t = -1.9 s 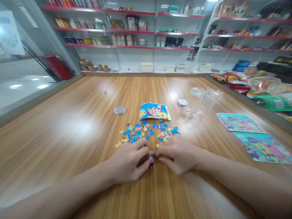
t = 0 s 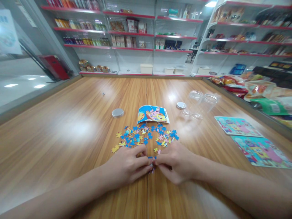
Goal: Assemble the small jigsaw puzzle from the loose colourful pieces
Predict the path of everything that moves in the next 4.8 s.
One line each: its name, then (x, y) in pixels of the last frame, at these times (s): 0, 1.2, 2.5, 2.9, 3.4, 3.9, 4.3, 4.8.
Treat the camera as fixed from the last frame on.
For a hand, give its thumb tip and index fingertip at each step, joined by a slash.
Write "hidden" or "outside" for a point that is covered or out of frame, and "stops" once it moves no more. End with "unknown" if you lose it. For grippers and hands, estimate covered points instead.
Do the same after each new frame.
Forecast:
right hand: (164, 166)/(165, 170) (158, 165)/(164, 167) (158, 165)/(159, 167) (161, 167)/(164, 171) (160, 165)/(164, 169) (156, 161)/(163, 164) stops

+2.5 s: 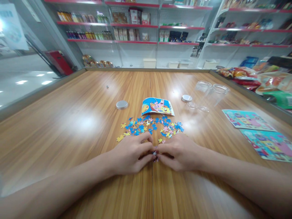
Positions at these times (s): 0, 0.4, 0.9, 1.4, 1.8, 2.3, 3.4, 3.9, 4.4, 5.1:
left hand: (153, 156)/(154, 154) (154, 156)/(154, 155) (153, 156)/(159, 153) (154, 156)/(155, 157) (154, 156)/(154, 159) (154, 157)/(154, 158) (153, 158)/(153, 160) (153, 157)/(154, 159) (152, 156)/(151, 160) (153, 153)/(155, 153)
right hand: (162, 155)/(163, 158) (165, 157)/(168, 161) (164, 155)/(168, 159) (160, 151)/(167, 155) (160, 152)/(165, 155) (161, 151)/(166, 155) (164, 153)/(170, 157) (161, 151)/(166, 155) (160, 153)/(163, 151) (161, 152)/(169, 156)

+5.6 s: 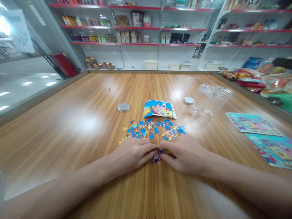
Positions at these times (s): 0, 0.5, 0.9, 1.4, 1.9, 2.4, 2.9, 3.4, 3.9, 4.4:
pink puzzle piece: hidden hidden (165, 146) (157, 142) (163, 144) (161, 142) (159, 141) (157, 139) (153, 137) (153, 137)
left hand: (155, 153)/(158, 150) (152, 155)/(156, 153) (154, 164)/(161, 162) (156, 162)/(160, 162) (155, 162)/(159, 162) (155, 162)/(156, 162) (152, 153)/(155, 153) (152, 157)/(158, 156) (155, 151)/(149, 142) (150, 154)/(154, 152)
right hand: (162, 154)/(164, 152) (169, 152)/(166, 149) (170, 153)/(173, 157) (168, 147)/(162, 145) (166, 149)/(167, 151) (166, 147)/(165, 146) (167, 149)/(169, 152) (168, 145)/(163, 144) (169, 156)/(149, 143) (172, 158)/(152, 151)

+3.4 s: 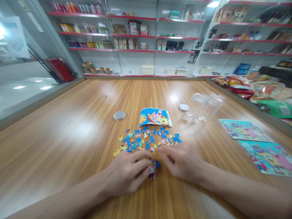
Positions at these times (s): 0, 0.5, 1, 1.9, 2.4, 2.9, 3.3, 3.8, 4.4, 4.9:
left hand: (148, 168)/(153, 168) (150, 163)/(144, 153) (144, 167)/(148, 166) (146, 170)/(153, 164) (146, 197)/(151, 197) (148, 200)/(155, 194) (151, 207)/(151, 207) (149, 191)/(154, 182) (145, 173)/(153, 171) (144, 173)/(149, 175)
right hand: (164, 155)/(159, 153) (165, 167)/(144, 155) (167, 169)/(147, 164) (166, 179)/(153, 172) (172, 190)/(149, 200) (170, 196)/(153, 198) (172, 215)/outside (174, 194)/(160, 197) (168, 165)/(168, 168) (163, 160)/(163, 161)

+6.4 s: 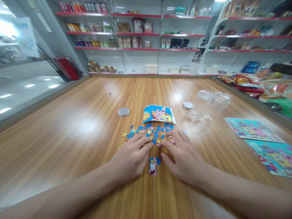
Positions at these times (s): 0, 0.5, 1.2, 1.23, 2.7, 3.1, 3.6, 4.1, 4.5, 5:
left hand: (148, 152)/(155, 146) (147, 150)/(153, 147) (148, 149)/(151, 133) (148, 150)/(151, 131) (148, 165)/(154, 173) (149, 171)/(150, 175) (145, 184)/(151, 175) (148, 180)/(148, 180) (152, 179)/(152, 179) (155, 192)/(156, 199)
right hand: (165, 153)/(160, 146) (162, 159)/(154, 148) (162, 156)/(155, 146) (162, 154)/(156, 145) (165, 151)/(161, 152) (163, 158)/(155, 155) (163, 158)/(156, 156) (160, 161)/(152, 151) (159, 166)/(149, 149) (161, 195)/(165, 186)

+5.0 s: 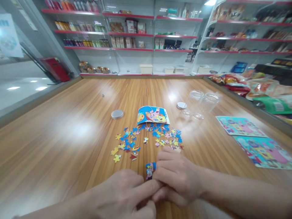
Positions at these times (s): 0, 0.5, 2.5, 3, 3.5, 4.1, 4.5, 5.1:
joined puzzle section with cartoon character: (150, 171) (150, 171) (150, 171) (150, 171) (150, 171) (150, 171) (146, 168) (143, 162)
blue puzzle piece: (154, 165) (154, 165) (154, 165) (154, 165) (154, 165) (154, 165) (150, 160) (147, 156)
left hand: (149, 194)/(150, 200) (149, 215)/(147, 213) unknown
right hand: (155, 197)/(159, 186) outside/(165, 215) unknown

